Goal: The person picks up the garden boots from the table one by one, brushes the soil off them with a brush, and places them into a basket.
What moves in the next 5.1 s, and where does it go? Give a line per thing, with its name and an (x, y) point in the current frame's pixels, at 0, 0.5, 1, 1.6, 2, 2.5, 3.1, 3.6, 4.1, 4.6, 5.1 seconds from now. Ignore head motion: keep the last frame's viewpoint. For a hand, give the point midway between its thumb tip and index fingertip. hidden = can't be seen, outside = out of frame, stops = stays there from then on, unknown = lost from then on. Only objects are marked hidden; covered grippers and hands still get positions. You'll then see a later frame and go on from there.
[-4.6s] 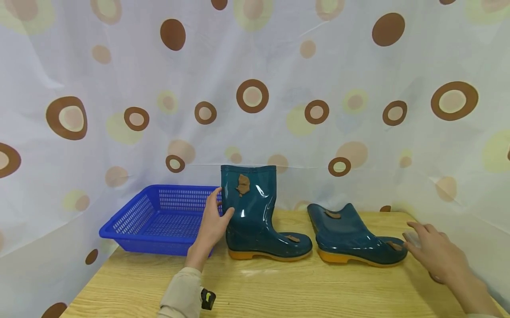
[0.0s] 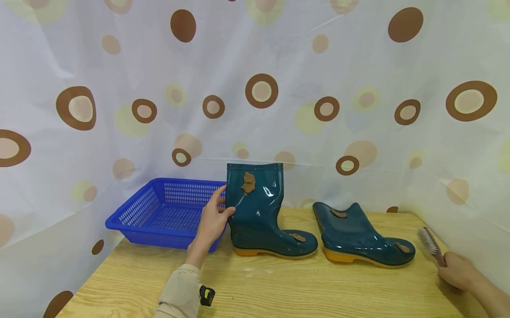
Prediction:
pink cleaning brush: hidden hidden hidden (426, 230) (421, 224) (414, 217) (402, 208) (387, 203) (371, 200) (353, 192) (338, 192)

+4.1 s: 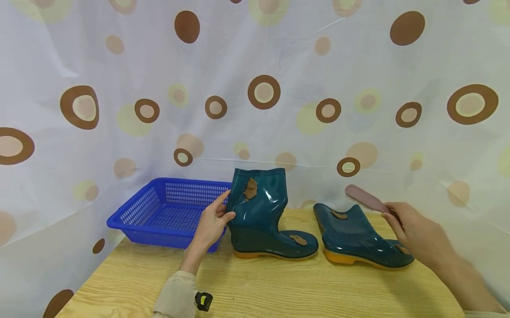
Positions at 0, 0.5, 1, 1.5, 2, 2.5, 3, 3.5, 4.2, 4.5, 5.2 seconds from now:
pink cleaning brush: (372, 202) (354, 194) (339, 194) (326, 189) (313, 187) (297, 188) (286, 188) (275, 187) (269, 189) (268, 194) (271, 198)
right hand: (383, 211) (367, 204) (354, 202) (340, 198) (327, 195) (312, 195) (301, 195) (291, 194) (284, 195) (282, 200) (286, 204)

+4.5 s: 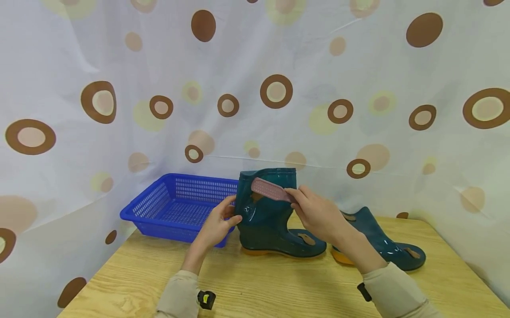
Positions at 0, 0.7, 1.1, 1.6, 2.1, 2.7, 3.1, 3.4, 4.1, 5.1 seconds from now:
pink cleaning brush: (278, 193) (281, 197) (285, 203) (284, 200) (284, 193) (276, 193) (278, 198) (279, 199) (283, 200) (279, 195)
right hand: (292, 199) (295, 203) (299, 208) (299, 205) (300, 199) (292, 199) (293, 203) (295, 205) (300, 206) (296, 201)

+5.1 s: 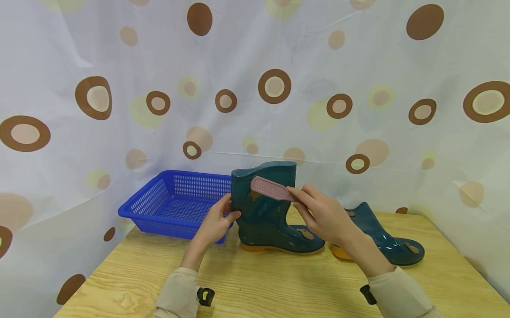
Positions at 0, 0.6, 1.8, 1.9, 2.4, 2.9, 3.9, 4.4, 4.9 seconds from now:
pink cleaning brush: (278, 192) (279, 194) (283, 200) (282, 198) (277, 192) (278, 197) (282, 204) (284, 206) (286, 209)
right hand: (295, 197) (296, 200) (300, 205) (300, 203) (293, 197) (295, 201) (298, 208) (301, 210) (302, 213)

